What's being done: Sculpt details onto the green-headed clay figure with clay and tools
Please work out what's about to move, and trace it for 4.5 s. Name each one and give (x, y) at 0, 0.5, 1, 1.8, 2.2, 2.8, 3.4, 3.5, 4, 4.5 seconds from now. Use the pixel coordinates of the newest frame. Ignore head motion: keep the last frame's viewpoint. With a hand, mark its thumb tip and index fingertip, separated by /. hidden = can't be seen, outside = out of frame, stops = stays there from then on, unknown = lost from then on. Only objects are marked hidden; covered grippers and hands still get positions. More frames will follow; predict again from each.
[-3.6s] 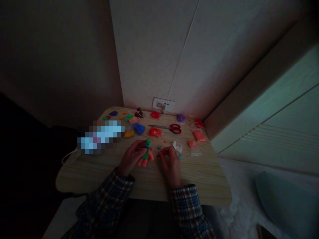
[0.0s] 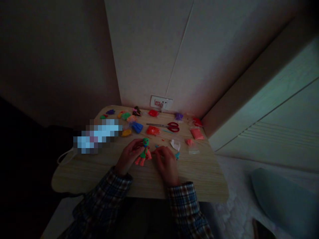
tiny orange clay piece: hidden hidden (154, 154) (157, 153) (159, 148) (161, 147) (157, 145) (158, 146) (156, 148) (157, 150)
right hand: (157, 152)/(154, 155) (157, 152)/(154, 156) (157, 152)/(155, 154) (160, 151)/(158, 153) (161, 151)/(157, 151) (164, 149)/(160, 149) (158, 145)/(159, 146) (158, 145)/(159, 147) (156, 148)/(157, 150) (157, 148)/(158, 150)

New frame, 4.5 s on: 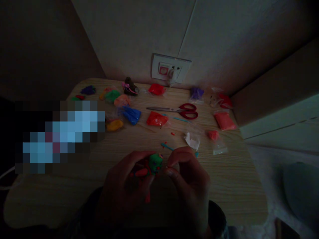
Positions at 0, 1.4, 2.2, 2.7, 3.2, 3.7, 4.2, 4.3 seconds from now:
green-headed clay figure: (152, 169) (150, 162) stops
tiny orange clay piece: (165, 167) (170, 164) (165, 160) (151, 175) (151, 180) (151, 180) (149, 178) (150, 178)
left hand: (152, 172)/(155, 157) (150, 165)/(149, 149) (139, 154)/(135, 143) (145, 170)/(150, 176) (147, 176)/(151, 182) (146, 175)/(147, 182) (146, 173)/(146, 181) (145, 172)/(147, 181)
right hand: (165, 163)/(168, 169) (171, 160)/(172, 164) (165, 160)/(167, 163) (158, 175)/(155, 180) (156, 180)/(153, 181) (158, 178)/(151, 183) (157, 177)/(151, 180) (157, 177)/(150, 180)

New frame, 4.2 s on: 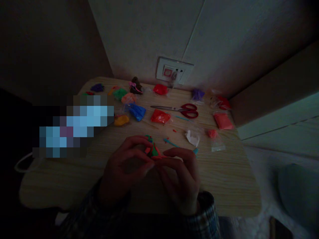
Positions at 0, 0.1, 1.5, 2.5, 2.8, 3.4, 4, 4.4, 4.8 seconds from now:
green-headed clay figure: (154, 149) (154, 149) (154, 149) (152, 150) (150, 153) (152, 158) (152, 157) (151, 157) (150, 159)
left hand: (151, 161)/(152, 167) (150, 161)/(152, 167) (150, 161)/(157, 163) (133, 143)/(138, 149) (125, 141)/(129, 153) (138, 146)/(134, 147) (151, 153)/(151, 154) (148, 151)/(148, 152) (146, 150)/(147, 152)
right hand: (161, 164)/(156, 164) (161, 164)/(156, 164) (161, 163)/(158, 163) (167, 152)/(165, 152) (162, 157)/(160, 159) (153, 171)/(149, 175) (149, 176)/(146, 180) (152, 173)/(150, 178) (151, 174)/(148, 179)

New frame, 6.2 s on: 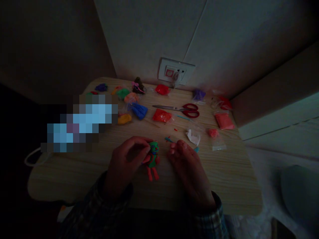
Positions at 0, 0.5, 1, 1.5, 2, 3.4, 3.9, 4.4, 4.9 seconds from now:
right hand: (181, 143)/(178, 148) (186, 143)/(180, 146) (186, 143)/(183, 151) (186, 144)/(187, 153) (185, 145)/(187, 152) (186, 145)/(184, 148) (186, 145)/(185, 148) (187, 145)/(187, 150) (186, 146)/(187, 153)

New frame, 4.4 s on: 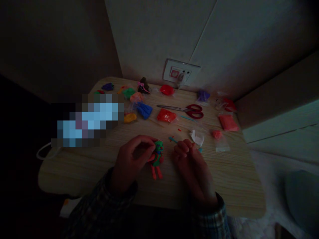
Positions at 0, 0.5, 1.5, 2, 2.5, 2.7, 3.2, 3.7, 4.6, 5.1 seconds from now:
tiny orange clay piece: hidden (167, 150) hidden hidden (172, 150) (172, 147) (167, 144) (165, 143) (167, 143) hidden
right hand: (192, 145)/(192, 150) (191, 145)/(192, 152) (182, 148)/(182, 151) (180, 147)/(179, 149) (173, 147)/(174, 149) (170, 147)/(172, 149) (169, 146)/(170, 144) (168, 148)/(166, 145) (166, 144)/(166, 145) (161, 146)/(162, 146)

